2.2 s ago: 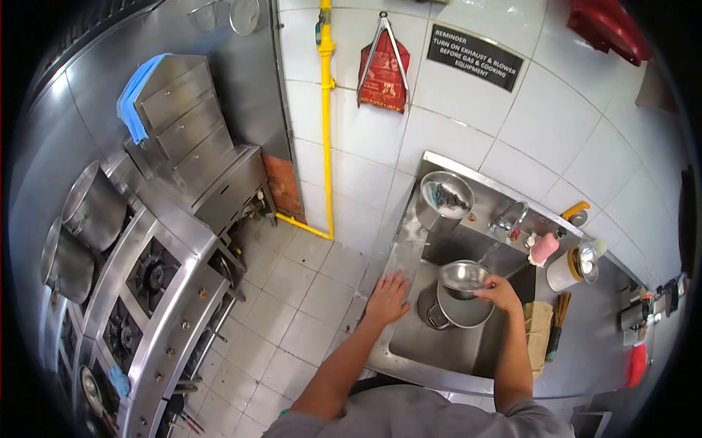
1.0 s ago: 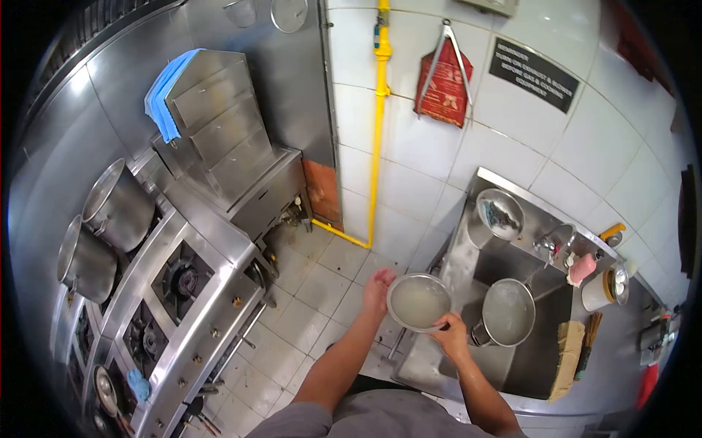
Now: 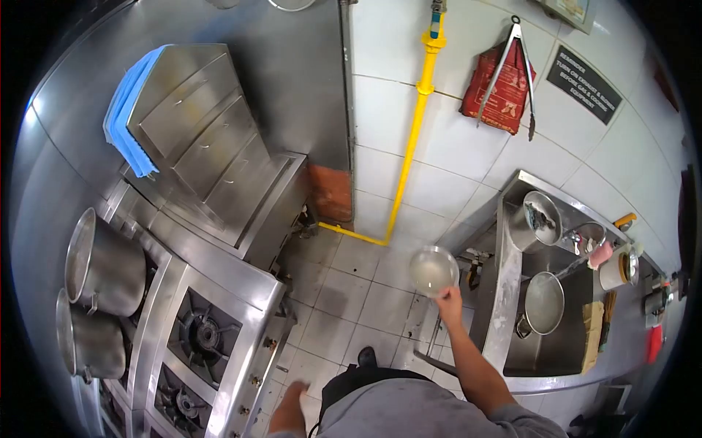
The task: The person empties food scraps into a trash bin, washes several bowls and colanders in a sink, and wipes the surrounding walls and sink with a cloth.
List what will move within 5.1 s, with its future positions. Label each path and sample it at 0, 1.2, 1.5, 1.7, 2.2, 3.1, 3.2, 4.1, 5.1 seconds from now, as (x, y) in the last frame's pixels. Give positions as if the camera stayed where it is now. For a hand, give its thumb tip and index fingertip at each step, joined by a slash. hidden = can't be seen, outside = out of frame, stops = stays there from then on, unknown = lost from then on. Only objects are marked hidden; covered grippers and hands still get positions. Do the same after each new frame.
small steel bowl: (433, 270) (549, 299) (548, 311) (538, 300) (536, 316) (442, 279) (423, 308) (441, 313) (548, 298)
left hand: (312, 380)/(305, 378) (323, 430)/(323, 430) (321, 405)/(317, 401) (319, 409)/(316, 406) (305, 403)/(306, 402) (296, 330)/(299, 328) (296, 331)/(299, 329) (315, 331)/(315, 330) (300, 370)/(297, 366)
right hand: (433, 293)/(442, 290) (542, 317)/(548, 315) (541, 320)/(551, 315) (529, 314)/(537, 314) (527, 341)/(534, 340) (429, 298)/(440, 302) (411, 325)/(422, 329) (444, 337)/(453, 336) (534, 312)/(539, 315)

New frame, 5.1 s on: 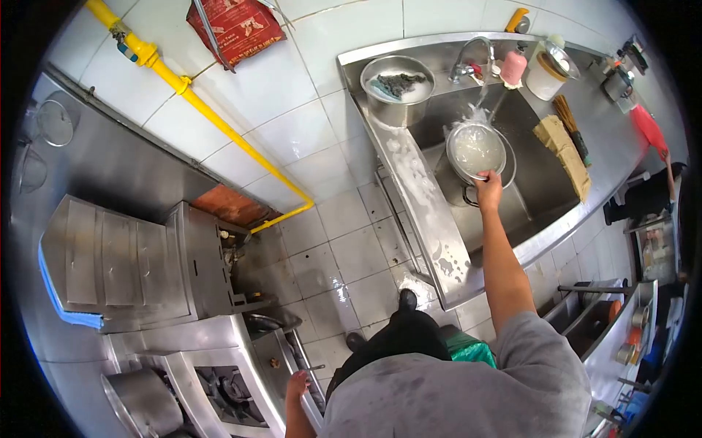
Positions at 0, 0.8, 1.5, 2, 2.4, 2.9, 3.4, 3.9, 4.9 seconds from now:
small steel bowl: (477, 151) (357, 290) (416, 362) (431, 331) (445, 350) (526, 280) (487, 157) (489, 158) (514, 330)
left hand: (305, 369)/(304, 366) (306, 371)/(308, 367) (323, 377)/(323, 373) (318, 381)/(319, 378) (320, 376)/(322, 372) (317, 349)/(318, 349) (309, 344)/(309, 341) (313, 335)/(315, 334) (314, 364)/(314, 361)
right hand: (471, 176)/(481, 174) (359, 306)/(371, 305) (412, 379)/(424, 377) (425, 344)/(442, 336) (435, 361)/(450, 362) (513, 305)/(518, 307) (492, 173)/(496, 171) (482, 185)/(492, 184) (500, 347)/(514, 346)

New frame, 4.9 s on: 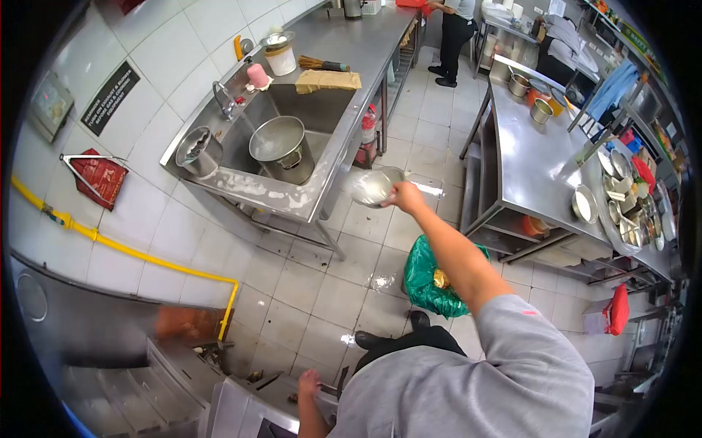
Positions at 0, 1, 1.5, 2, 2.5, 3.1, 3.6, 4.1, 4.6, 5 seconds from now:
small steel bowl: (377, 186) (401, 217) (419, 231) (420, 216) (281, 166) (286, 160) (290, 160) (294, 161) (289, 145) (278, 136)
trash bin with green liner: (439, 277) (439, 277) (439, 277) (439, 277) (442, 274) (390, 288) (281, 284) (240, 241) stops
left hand: (314, 368)/(315, 367) (355, 390)/(355, 389) (366, 389)/(365, 388) (352, 336)/(349, 340) (417, 284)/(403, 288) (367, 307)/(363, 310) (312, 317)/(306, 321) (285, 278)/(297, 288) (285, 259)/(290, 264) (250, 214)/(236, 219)
right hand: (384, 205)/(397, 194) (410, 229)/(419, 220) (427, 243)/(437, 236) (431, 236)/(436, 231) (299, 180)/(304, 172) (304, 171)/(310, 163) (306, 173)/(309, 166) (308, 177)/(307, 167) (304, 149)/(305, 140) (296, 137)/(289, 129)

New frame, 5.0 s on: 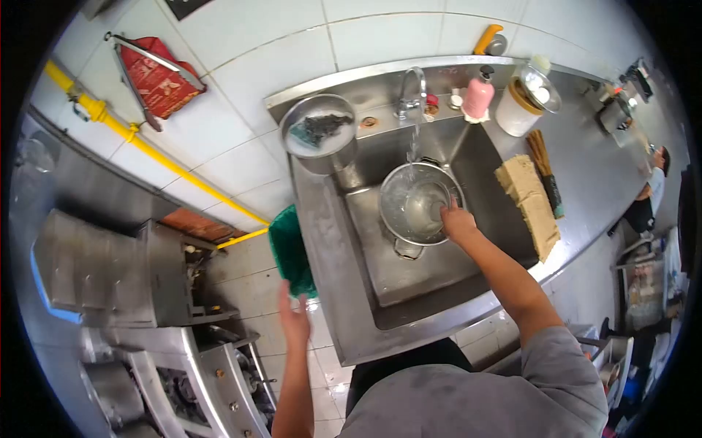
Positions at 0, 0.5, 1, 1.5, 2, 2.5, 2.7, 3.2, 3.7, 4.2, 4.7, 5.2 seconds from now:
small steel bowl: (427, 208) (409, 198) (396, 227) (447, 186) (417, 217) (420, 206) (420, 206) (420, 206) (420, 206) hidden hidden hidden
steel pot of soap suds: (319, 132) (319, 132) (319, 132) (319, 132) (319, 132) (330, 146) (344, 165) (335, 219) (322, 265) (334, 298) (331, 314) (307, 385)
green sponge and steel scourer: (318, 128) (318, 128) (318, 128) (318, 128) (318, 128) (318, 128) (324, 180) (308, 248) (363, 131) (301, 150) (309, 153) (328, 295)
left hand: (305, 295)/(288, 280) (370, 272)/(339, 255) (400, 245)/(408, 250) (379, 263)/(381, 239) (334, 203)/(311, 184) (353, 175)/(334, 177) (368, 199)/(348, 203) (369, 253)/(350, 261) (357, 298)/(337, 307) (366, 330)/(349, 339) (371, 347)/(346, 356) (350, 410)/(335, 423)
right hand: (441, 234)/(444, 213) (418, 215)/(418, 215) (402, 249)/(402, 238) (461, 201)/(470, 179) (430, 193)/(439, 170) (338, 160)/(331, 120) (347, 188)/(326, 155) (311, 247)/(304, 221) (365, 131)/(359, 112) (301, 149)/(297, 137) (308, 175)/(300, 163) (342, 301)/(324, 293)

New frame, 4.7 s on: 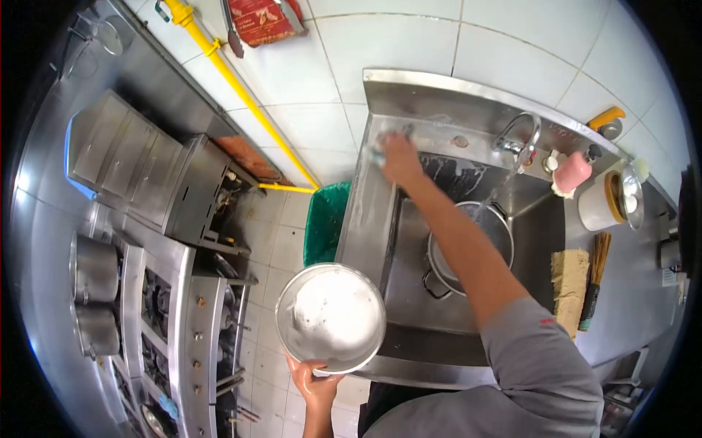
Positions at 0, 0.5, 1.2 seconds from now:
steel pot of soap suds: (330, 318) (271, 372) (272, 401)
green sponge and steel scourer: (387, 145) (342, 305) (520, 393)
left hand: (350, 366)/(322, 363) (297, 410)/(277, 415) (277, 430)/(265, 432)
right hand: (376, 167)/(374, 151) (348, 308)/(335, 293) (511, 377)/(521, 364)

